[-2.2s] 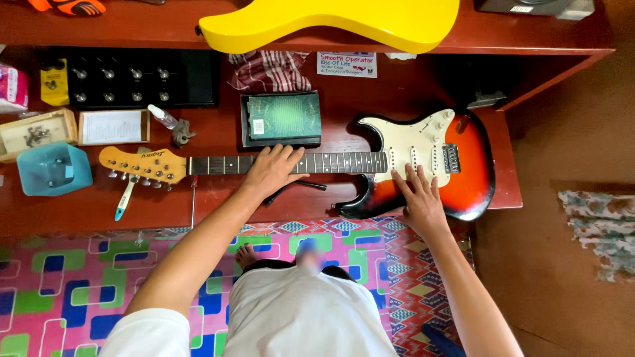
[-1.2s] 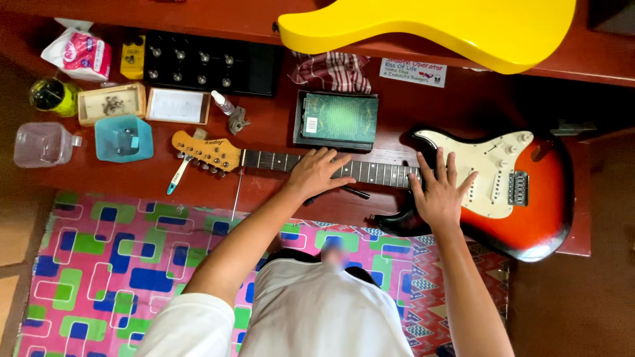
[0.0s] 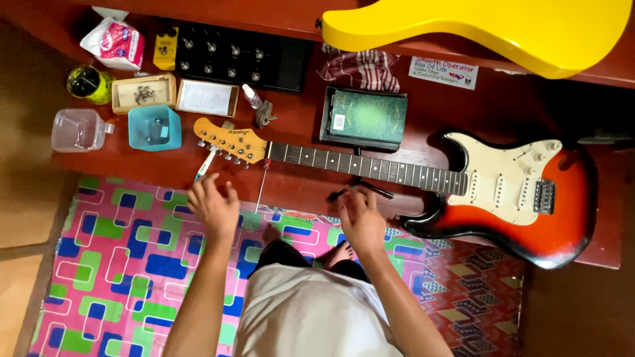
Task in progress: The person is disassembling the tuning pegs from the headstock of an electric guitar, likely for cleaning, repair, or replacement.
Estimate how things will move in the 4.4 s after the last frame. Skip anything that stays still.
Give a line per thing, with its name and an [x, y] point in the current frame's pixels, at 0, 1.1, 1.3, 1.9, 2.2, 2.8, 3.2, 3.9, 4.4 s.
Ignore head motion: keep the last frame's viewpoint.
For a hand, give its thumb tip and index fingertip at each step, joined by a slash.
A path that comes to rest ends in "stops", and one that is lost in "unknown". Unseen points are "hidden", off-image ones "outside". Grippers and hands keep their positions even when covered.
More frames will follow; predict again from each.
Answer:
sunburst electric guitar: [446, 181] [446, 181] [446, 181] [446, 181] [446, 181] [441, 179] [436, 178] [426, 174] [406, 167]
black Y-shaped socket wrench: [356, 181] [323, 195] [298, 194] [288, 186] [287, 185] [287, 201] [269, 165] [269, 161] [257, 147]
red-handled screwdriver: [263, 178] [239, 165] [226, 161] [185, 146] [136, 125] [84, 116] [41, 109] stops
left hand: [227, 185]/[218, 176] [256, 184]/[261, 175] [244, 177]/[248, 168] [217, 171]/[221, 165] [212, 165]/[215, 161] [236, 149]/[237, 144] [235, 149]/[238, 144] [233, 148]/[241, 145] [209, 115]/[210, 110]
right hand: [339, 207]/[348, 195] [296, 198]/[307, 188] [275, 197]/[278, 188] [261, 196]/[278, 191] [263, 187]/[273, 186] [265, 201]/[267, 198] [238, 163]/[252, 162] [238, 161]/[253, 158] [233, 153]/[243, 146]

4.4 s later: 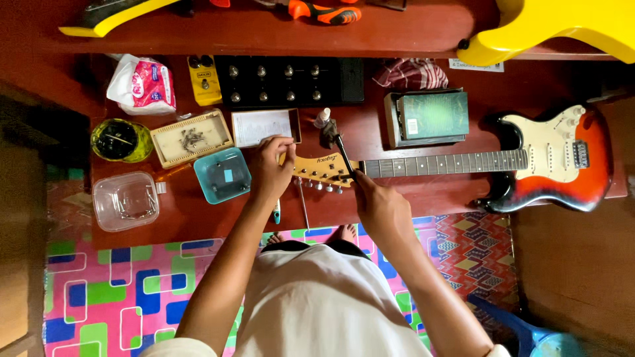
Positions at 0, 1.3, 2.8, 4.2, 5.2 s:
black Y-shaped socket wrench: [350, 171] [338, 179] [337, 180] [351, 186] [352, 202]
left hand: [294, 149]/[294, 143] [325, 128]/[335, 153] [305, 204]/[322, 216] [368, 114]/[359, 151] [378, 150]/[373, 163]
right hand: [356, 185]/[356, 175] [345, 194]/[342, 182] [356, 164]/[359, 152] [336, 218]/[347, 209] [341, 190]/[340, 186]

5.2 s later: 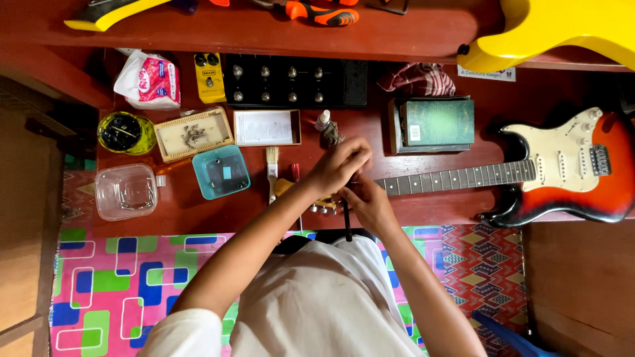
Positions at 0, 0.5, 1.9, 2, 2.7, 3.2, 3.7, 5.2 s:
black Y-shaped socket wrench: [346, 203] [344, 181] [337, 212] [336, 211] [336, 203] [345, 193] [339, 180] [340, 208]
left hand: [373, 152]/[369, 164] [328, 207]/[333, 218] [321, 169]/[317, 200] [325, 166]/[318, 195] [354, 144]/[348, 172] [329, 252]/[334, 219] [336, 230]/[336, 212] [300, 199]/[305, 225]
right hand: [337, 191]/[336, 187] [331, 182]/[349, 172] [346, 222]/[350, 220] [347, 224]/[349, 219] [329, 226]/[335, 194] [337, 217]/[337, 187] [333, 209]/[333, 179] [363, 187]/[368, 204]

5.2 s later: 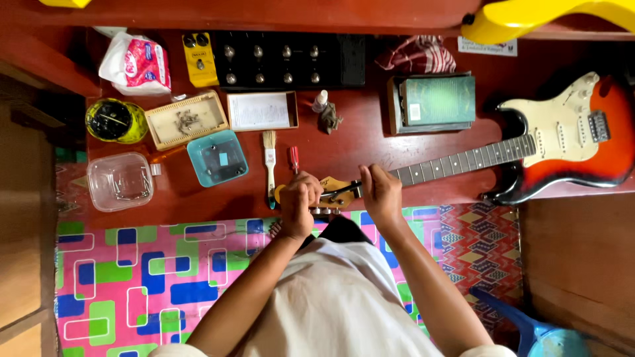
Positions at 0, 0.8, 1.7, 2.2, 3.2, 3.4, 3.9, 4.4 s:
black Y-shaped socket wrench: [341, 190] [347, 205] [339, 183] [341, 187] [324, 181] [286, 173] [240, 232] [270, 258]
left hand: [301, 183]/[306, 210] [320, 196]/[316, 218] [322, 128]/[321, 165] [345, 119]/[342, 152] [377, 104]/[358, 139] [339, 84]/[322, 119] [245, 152]/[248, 190] [281, 190]/[281, 217]
right hand: [364, 169]/[370, 186] [356, 211]/[367, 208] [351, 205]/[348, 190] [343, 214]/[349, 188] [330, 223]/[340, 188] [337, 196]/[342, 171] [331, 173]/[334, 171] [361, 187]/[359, 141]

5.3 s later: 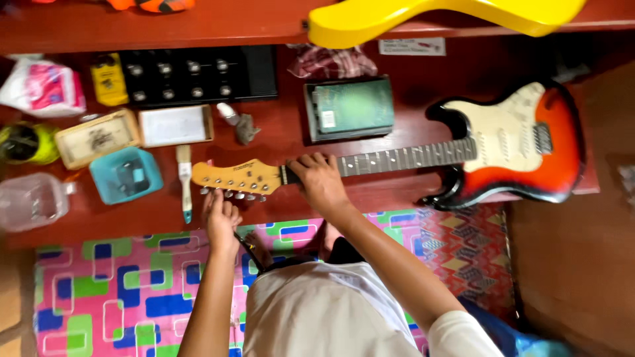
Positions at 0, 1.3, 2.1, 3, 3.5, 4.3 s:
sunburst electric guitar: [458, 151] [441, 154] stops
black Y-shaped socket wrench: [243, 243] [123, 269] [120, 274] [116, 272] [59, 266] [124, 253]
red-handled screwdriver: hidden [189, 181] [184, 164] stops
blue plastic container: [126, 175] [121, 175] [125, 186] [126, 179] [113, 170] [113, 170]
left hand: [218, 189]/[222, 188] [107, 193]/[106, 187] [107, 210]/[110, 208] [121, 205]/[120, 196] [88, 182]/[101, 180] [140, 178]/[151, 187]
right hand: [302, 188]/[291, 168] [178, 207]/[195, 195] [136, 203]/[140, 199] [132, 165]/[135, 174] [78, 188]/[84, 179] [132, 187]/[129, 181]

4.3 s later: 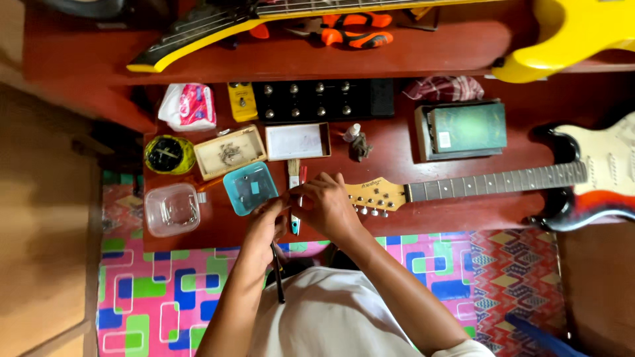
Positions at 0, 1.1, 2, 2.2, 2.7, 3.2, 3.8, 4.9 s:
black Y-shaped socket wrench: [276, 263] [268, 266] [253, 258] [251, 256] [252, 248] [258, 246] [252, 244] [231, 252]
left hand: [289, 193]/[293, 201] [268, 201]/[269, 196] [252, 195]/[254, 189] [250, 194]/[251, 191] [248, 187]/[250, 194] [257, 189]/[257, 189] [256, 190]/[256, 190] [245, 190]/[245, 186]
right hand: [291, 202]/[291, 196] [267, 204]/[269, 195] [253, 198]/[246, 189] [252, 197]/[245, 188] [244, 205]/[247, 186] [264, 195]/[260, 183] [261, 189]/[255, 181] [249, 192]/[239, 188]

